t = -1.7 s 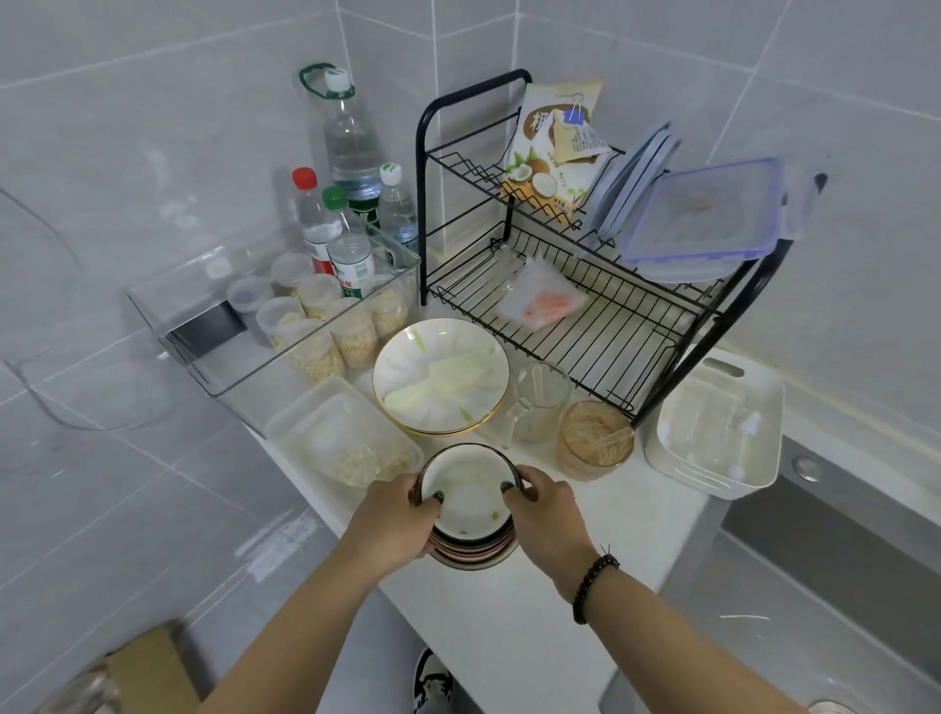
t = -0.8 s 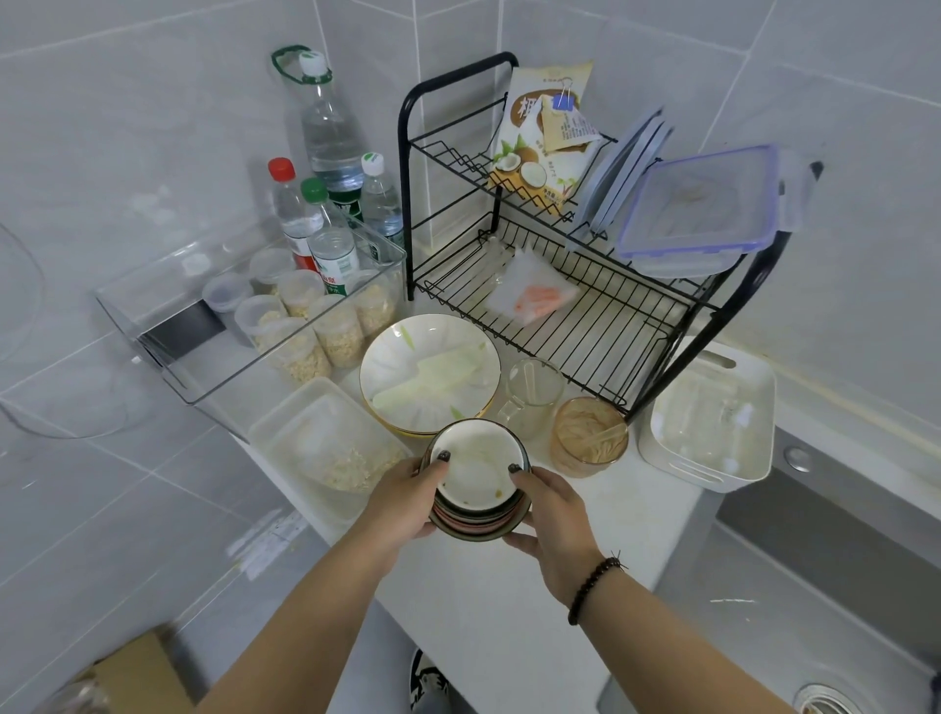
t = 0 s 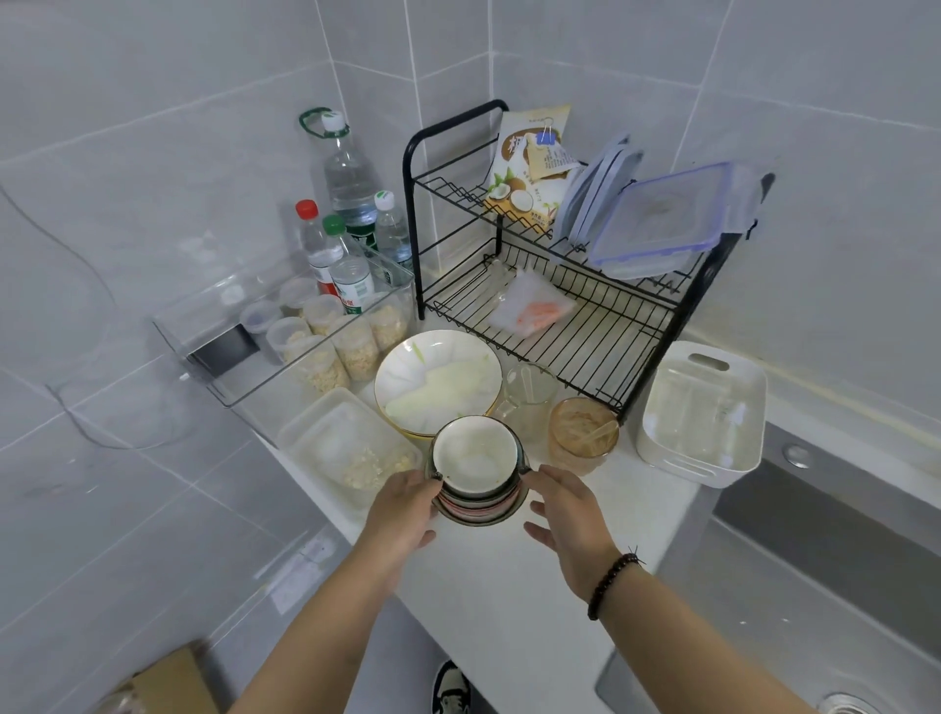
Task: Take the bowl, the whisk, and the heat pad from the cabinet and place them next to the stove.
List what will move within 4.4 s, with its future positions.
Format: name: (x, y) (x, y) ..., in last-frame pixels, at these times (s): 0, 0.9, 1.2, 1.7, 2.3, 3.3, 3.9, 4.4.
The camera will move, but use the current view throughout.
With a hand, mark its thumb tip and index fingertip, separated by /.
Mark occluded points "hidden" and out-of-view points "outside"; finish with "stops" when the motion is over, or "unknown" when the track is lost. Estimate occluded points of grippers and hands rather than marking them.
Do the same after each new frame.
left hand: (437, 476)/(437, 483) (515, 563)/(521, 540) (516, 610)/(532, 597) outside unknown
right hand: (525, 472)/(534, 467) (612, 570)/(605, 555) (626, 672)/(620, 651) outside unknown

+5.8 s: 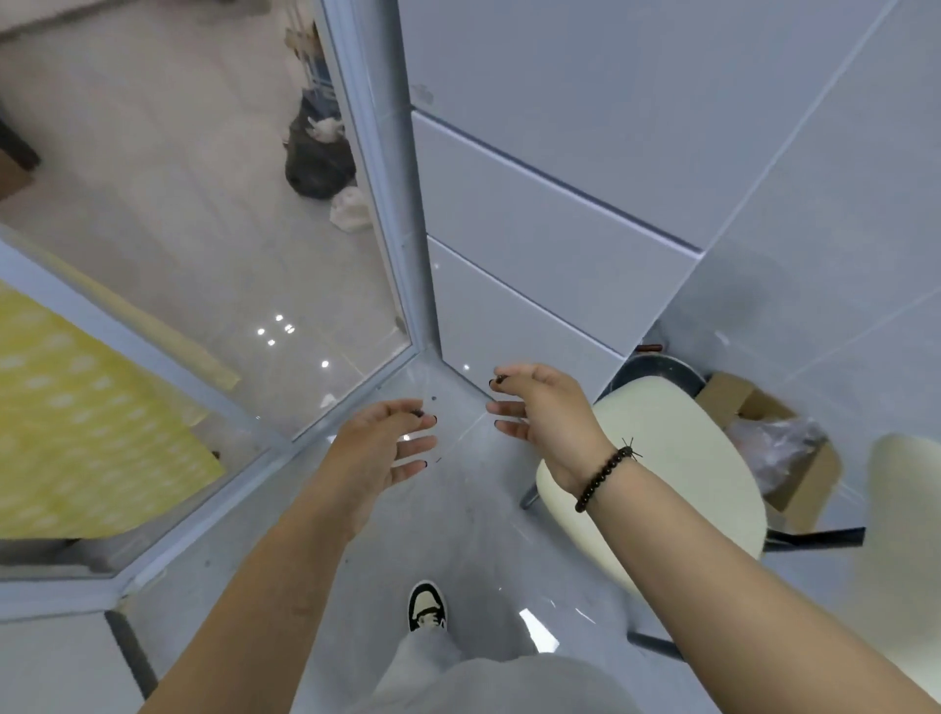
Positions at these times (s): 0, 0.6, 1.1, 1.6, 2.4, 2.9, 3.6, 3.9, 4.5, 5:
left hand: (414, 417)/(424, 407) (387, 229)/(398, 226) (392, 126)/(398, 122) (411, 50)/(413, 30) (444, 172)/(460, 161) (507, 376)/(538, 380) outside outside outside outside
right hand: (505, 381)/(494, 375) (481, 229)/(474, 221) (467, 162)/(463, 156) (418, 118)/(417, 108) (459, 216)/(463, 204) (502, 441)/(516, 429) outside outside outside outside

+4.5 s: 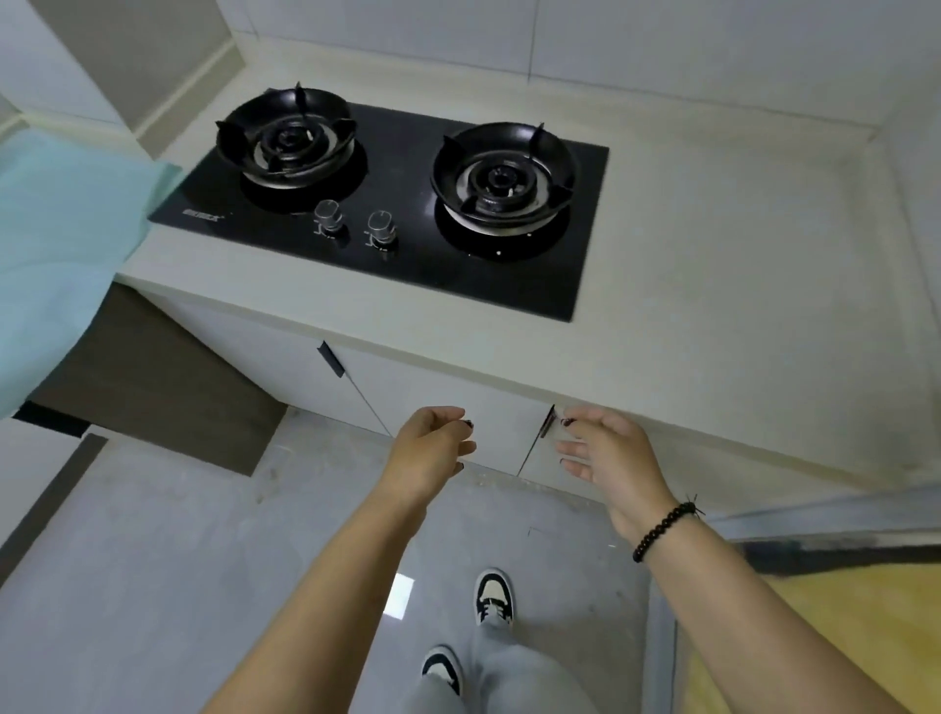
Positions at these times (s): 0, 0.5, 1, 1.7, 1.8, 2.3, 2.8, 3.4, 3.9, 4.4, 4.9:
left hand: (462, 425)/(465, 414) (478, 451)/(487, 436) (593, 249)/(607, 212) unknown
right hand: (573, 424)/(560, 415) (614, 477)/(601, 464) (778, 278)/(762, 241) unknown

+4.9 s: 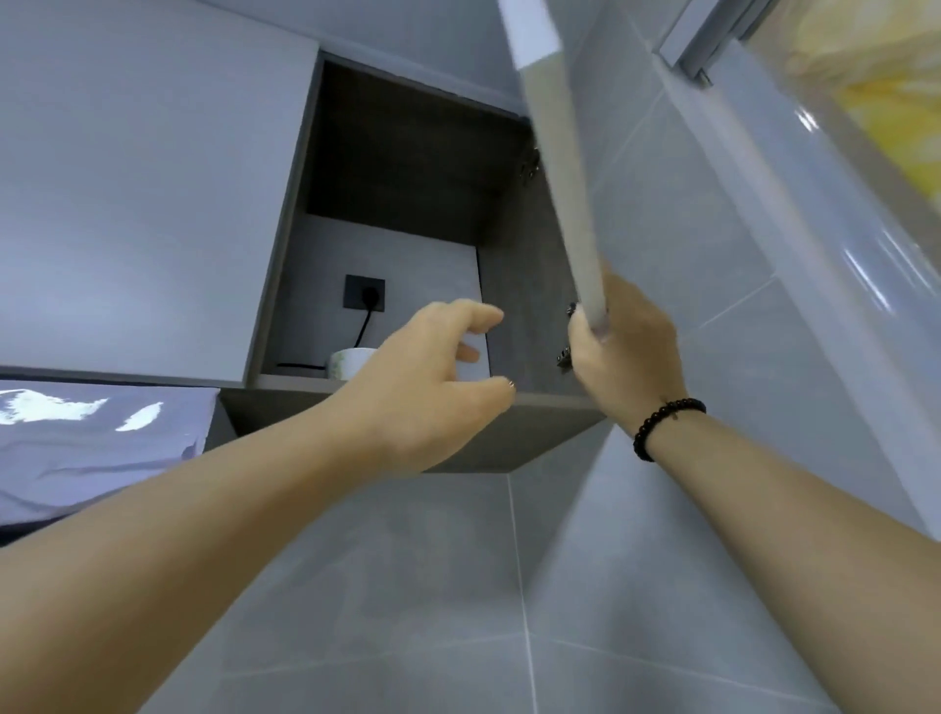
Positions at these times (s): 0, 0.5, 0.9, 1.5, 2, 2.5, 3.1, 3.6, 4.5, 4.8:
grey cabinet door: (566, 177) (698, 183) (711, 193) (706, 212) (639, 255) (639, 255) (639, 255) (639, 255) (639, 255) hidden
white floral bowl with green rim: (350, 365) (350, 365) (350, 365) (350, 365) (350, 365) (379, 370) (380, 361) (404, 317) outside outside
left hand: (505, 374)/(508, 298) (473, 439)/(483, 382) (471, 447)/(478, 392) (455, 416)/(453, 377) (396, 358)/(393, 327) (378, 339)/(370, 341) (376, 357)/(347, 350) (396, 300)/(369, 260) outside outside
right hand: (581, 309)/(584, 278) (656, 325)/(666, 344) (694, 323)/(709, 332) (687, 364)/(713, 368) (493, 348)/(496, 334) (404, 356)/(415, 345) (383, 361)/(407, 356) (413, 302)/(433, 292) outside outside

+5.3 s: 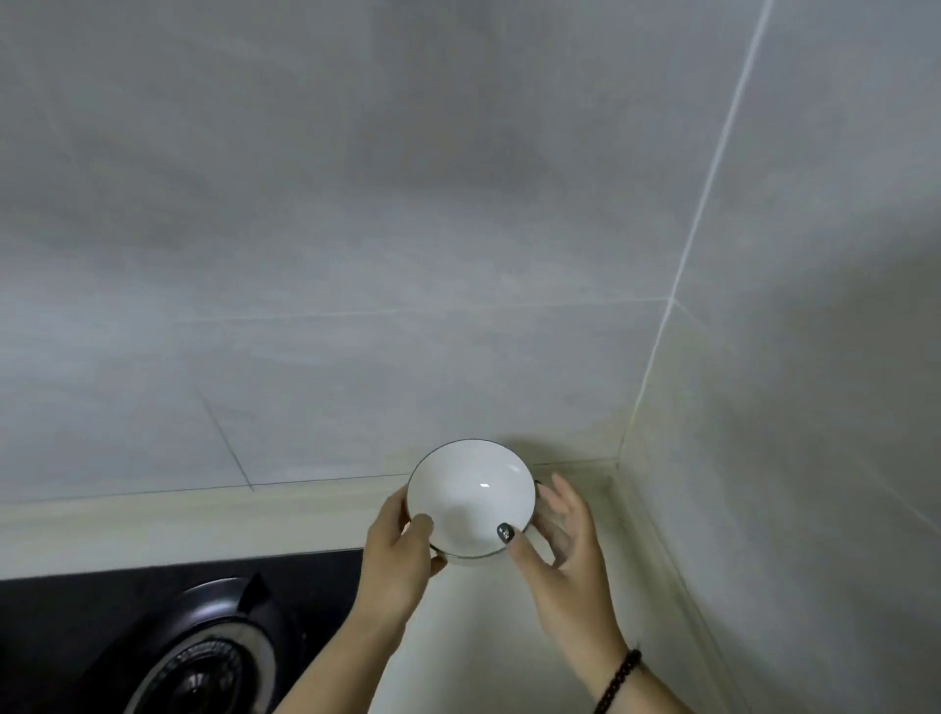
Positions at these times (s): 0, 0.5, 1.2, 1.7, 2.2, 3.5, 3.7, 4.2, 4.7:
white floral bowl with green rim: (470, 498) (462, 535) stops
left hand: (423, 519)/(433, 481) (422, 542)/(430, 516) (422, 548)/(424, 521) (390, 534)/(384, 494) (301, 467)/(285, 404) unknown
right hand: (499, 536)/(547, 477) (499, 552)/(492, 525) (496, 555)/(508, 527) (506, 527)/(510, 490) (492, 475)/(476, 437) unknown

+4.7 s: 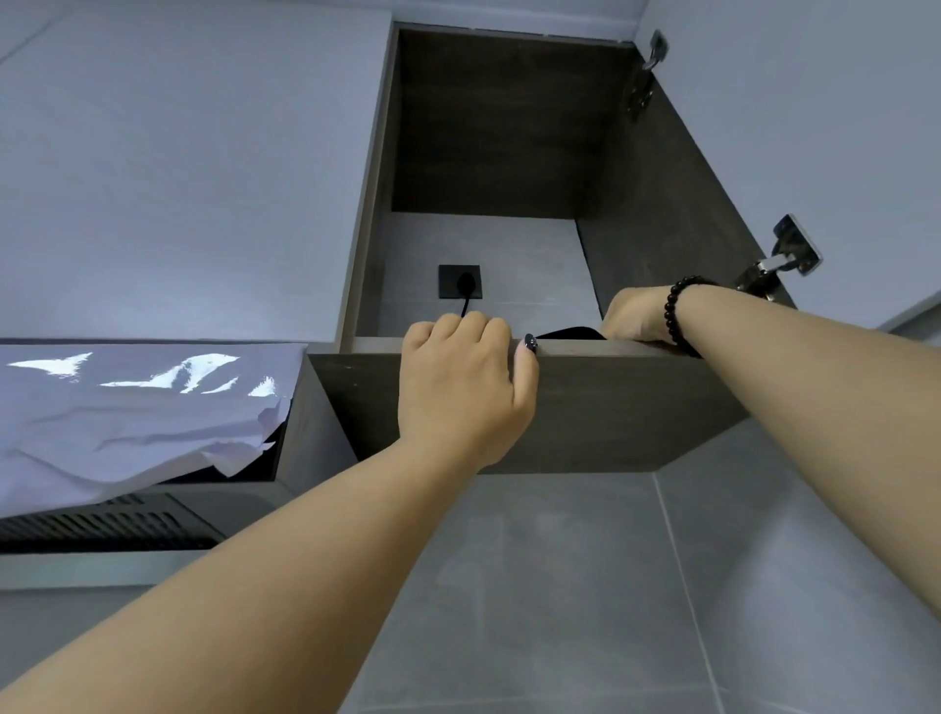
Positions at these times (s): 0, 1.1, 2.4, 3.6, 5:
left hand: (523, 338)/(500, 360) (486, 458)/(494, 452) outside outside (483, 542)/(513, 546)
right hand: (601, 339)/(618, 353) (717, 701)/(727, 669) unknown

